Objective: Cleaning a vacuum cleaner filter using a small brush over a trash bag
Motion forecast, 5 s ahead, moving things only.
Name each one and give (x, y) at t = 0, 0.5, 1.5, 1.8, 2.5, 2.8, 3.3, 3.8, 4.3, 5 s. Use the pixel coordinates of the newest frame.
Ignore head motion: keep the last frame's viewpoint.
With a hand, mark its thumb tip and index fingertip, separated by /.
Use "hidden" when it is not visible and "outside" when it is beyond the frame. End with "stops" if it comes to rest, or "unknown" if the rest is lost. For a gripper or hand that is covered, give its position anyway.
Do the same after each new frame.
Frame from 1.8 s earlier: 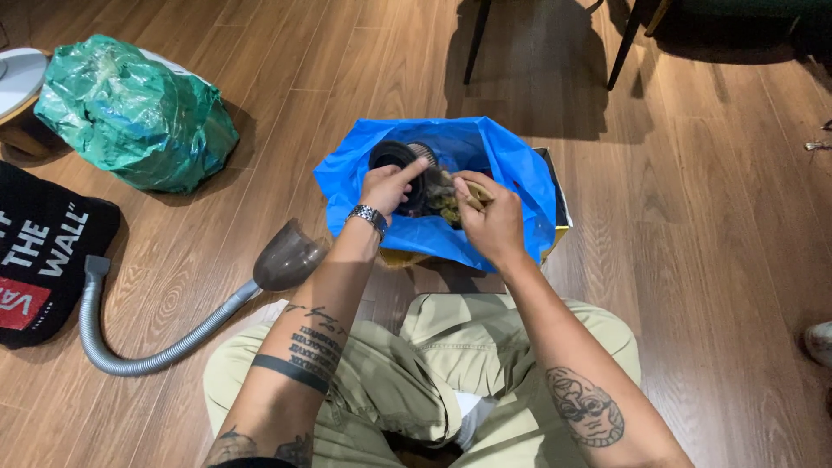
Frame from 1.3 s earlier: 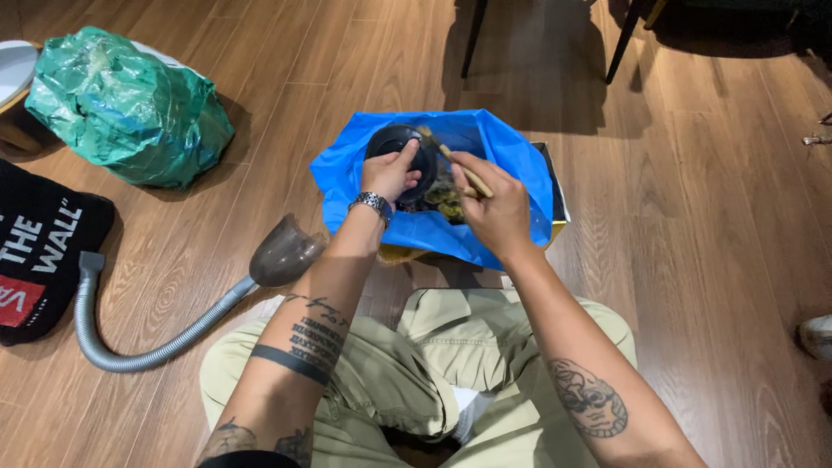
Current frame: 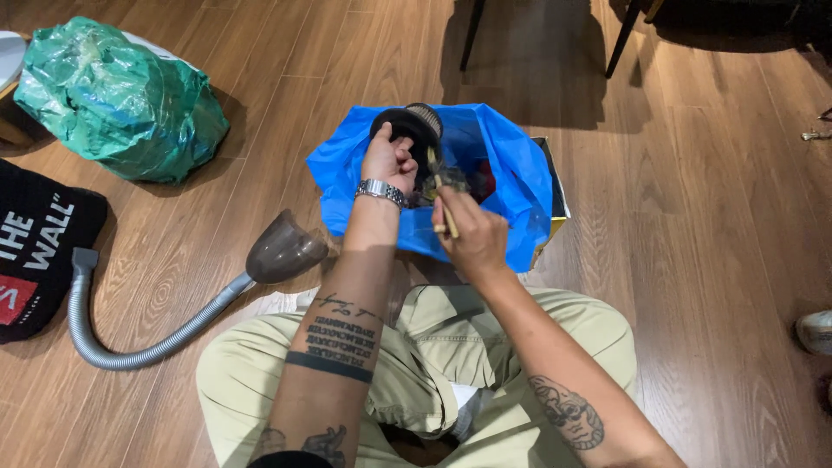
black pleated vacuum filter: (410, 134) (402, 133) (414, 172) (425, 182) (416, 164) (404, 160) (404, 160) (402, 160) stops
small wooden-handled brush: (441, 190) (442, 202) (477, 147) (447, 158) (479, 177) (465, 193) (455, 186) (457, 187) (462, 179) (451, 195)
left hand: (383, 121)/(404, 136) (388, 112)/(401, 133) (411, 200)/(401, 189) (412, 196)/(410, 190) (412, 173)/(410, 177) (416, 177)/(408, 170) (409, 138)/(407, 170) (417, 153)/(410, 176) (420, 175)/(403, 176) (421, 178)/(405, 174)
right hand: (440, 200)/(437, 187) (434, 202)/(433, 193) (478, 147)/(472, 141) (451, 163)/(445, 152) (483, 173)/(474, 167) (462, 188)/(460, 181) (454, 188)/(450, 176) (453, 185)/(449, 176) (460, 180)/(456, 171) (442, 192)/(441, 183)

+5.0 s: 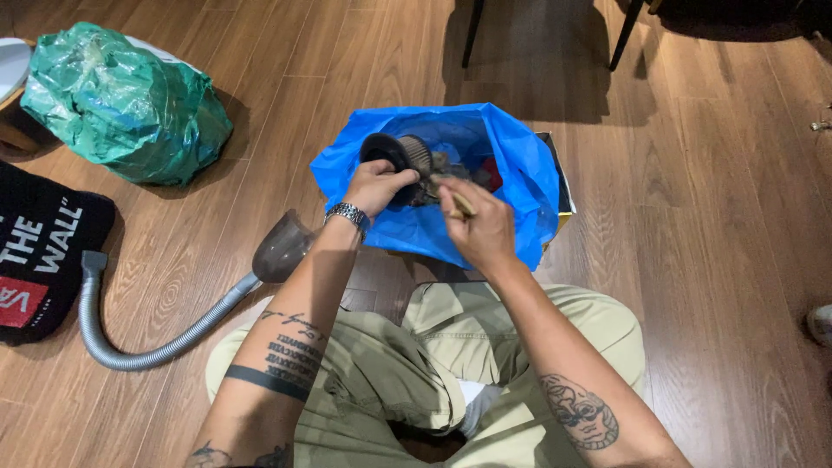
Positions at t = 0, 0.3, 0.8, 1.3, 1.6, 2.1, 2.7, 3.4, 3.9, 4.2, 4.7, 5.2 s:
small wooden-handled brush: (450, 195) (448, 190) (443, 196) (456, 190) (455, 191) (459, 192) (465, 189) (478, 175) (447, 187) (456, 189) (445, 194) (455, 199)
left hand: (421, 179)/(405, 175) (422, 183)/(406, 174) (419, 195)/(407, 181) (420, 201)/(405, 183) (420, 206)/(403, 187) (414, 209)/(401, 185) (411, 211)/(402, 187) (383, 132)/(381, 168) (412, 164)/(400, 176) (402, 151)/(402, 180) (415, 155)/(402, 174) (414, 164)/(401, 177)
right hand: (440, 192)/(439, 183) (438, 189)/(434, 180) (435, 200)/(429, 186) (449, 195)/(447, 183) (451, 201)/(444, 180) (452, 197)/(451, 186) (458, 185)/(454, 178) (474, 179)/(472, 166) (443, 191)/(444, 179) (453, 200)/(452, 185) (436, 198)/(435, 185) (440, 195)/(438, 184)

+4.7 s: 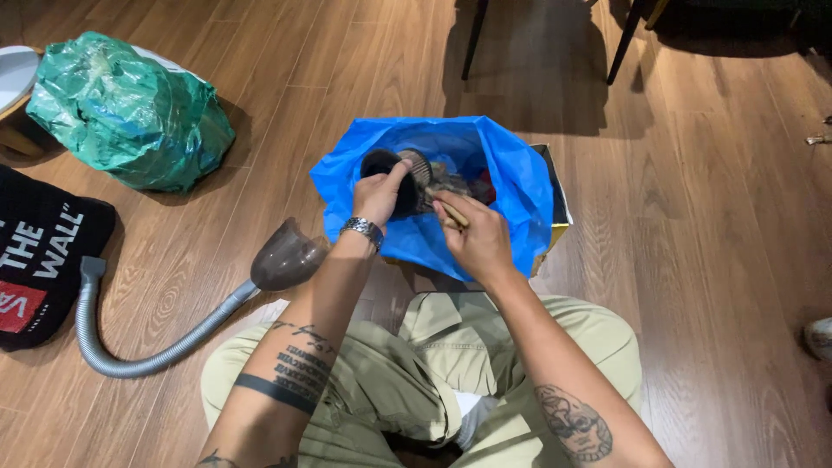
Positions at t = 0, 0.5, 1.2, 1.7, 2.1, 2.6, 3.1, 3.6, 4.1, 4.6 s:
small wooden-handled brush: (445, 205) (455, 211) (449, 193) (442, 203) (446, 201) (446, 201) (457, 197) (460, 192) (459, 170) (492, 185)
left hand: (416, 166)/(403, 184) (414, 175)/(401, 186) (423, 188)/(404, 183) (427, 198)/(410, 186) (430, 209)/(404, 191) (423, 211)/(402, 191) (420, 216)/(401, 198) (408, 221)/(397, 194) (378, 187)/(387, 180) (369, 174)/(382, 170)
right hand: (436, 209)/(435, 196) (439, 206)/(438, 195) (446, 195)/(443, 185) (432, 204)/(429, 194) (444, 203)/(441, 193) (438, 199)/(433, 190) (451, 193)/(445, 185) (460, 201)/(458, 178) (477, 166)/(466, 165) (485, 178)/(479, 174)

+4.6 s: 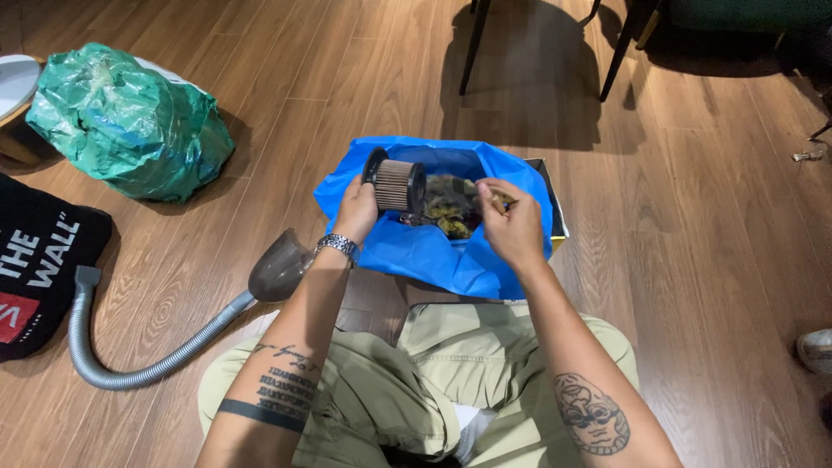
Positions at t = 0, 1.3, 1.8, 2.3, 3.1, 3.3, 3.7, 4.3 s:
black pleated vacuum filter: (395, 185) (394, 177) (397, 178) (400, 181) (355, 174) (309, 180) (320, 196) (326, 188)
small wooden-handled brush: (491, 198) (476, 189) (478, 188) (467, 176) (549, 180) (557, 157) (504, 232) (585, 173)
left hand: (370, 185)/(383, 181) (366, 186)/(380, 172) (368, 182)/(383, 171) (374, 184)/(389, 174) (333, 170)/(337, 170) (278, 190)/(294, 191) (280, 199)/(318, 204) (295, 201)/(333, 202)
right hand: (485, 191)/(479, 187) (491, 180)/(481, 184) (477, 184)/(473, 177) (484, 170)/(473, 170) (569, 143)/(557, 161) (541, 175)/(542, 175) (493, 261)/(521, 249) (536, 151)/(558, 145)

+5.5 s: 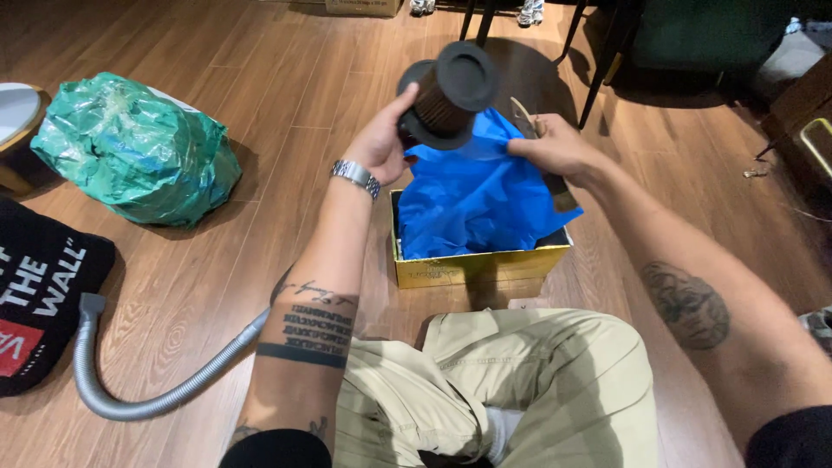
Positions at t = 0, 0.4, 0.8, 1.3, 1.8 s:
black pleated vacuum filter: (449, 95) (466, 112) (501, 165) (444, 153) (386, 185)
small wooden-handled brush: (541, 149) (541, 163) (548, 199) (503, 185) (464, 203)
blue trash bag: (481, 189) (496, 201) (495, 209) (475, 202) (460, 201)
left hand: (409, 86)/(433, 96) (433, 103)/(444, 129) (472, 156)/(490, 186) (420, 147)/(431, 169) (363, 176)/(372, 205)
right hand: (513, 149)/(522, 151) (566, 178)/(561, 177) (563, 182)/(550, 187) (517, 194)/(488, 179) (477, 197)/(456, 201)

